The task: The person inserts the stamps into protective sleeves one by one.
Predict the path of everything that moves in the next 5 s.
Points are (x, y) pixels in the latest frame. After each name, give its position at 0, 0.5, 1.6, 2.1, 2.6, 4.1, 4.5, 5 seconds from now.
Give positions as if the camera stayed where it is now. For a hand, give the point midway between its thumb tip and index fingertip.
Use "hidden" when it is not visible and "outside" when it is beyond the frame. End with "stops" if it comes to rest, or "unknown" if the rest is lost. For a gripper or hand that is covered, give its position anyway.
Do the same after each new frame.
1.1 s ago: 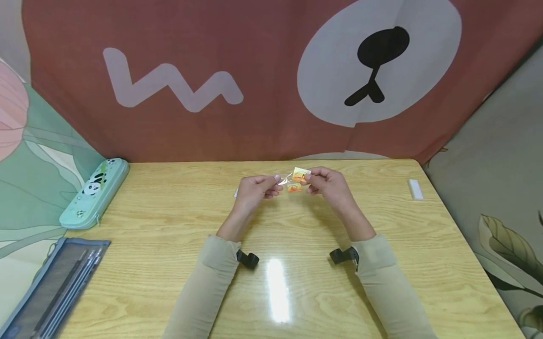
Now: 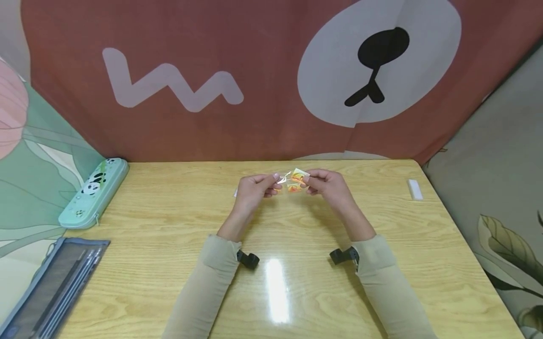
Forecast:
yellow and orange stamp: (300, 177) (298, 183) (296, 184) stops
left hand: (282, 177) (284, 179) (288, 183) (288, 182) (289, 184) (294, 186) stops

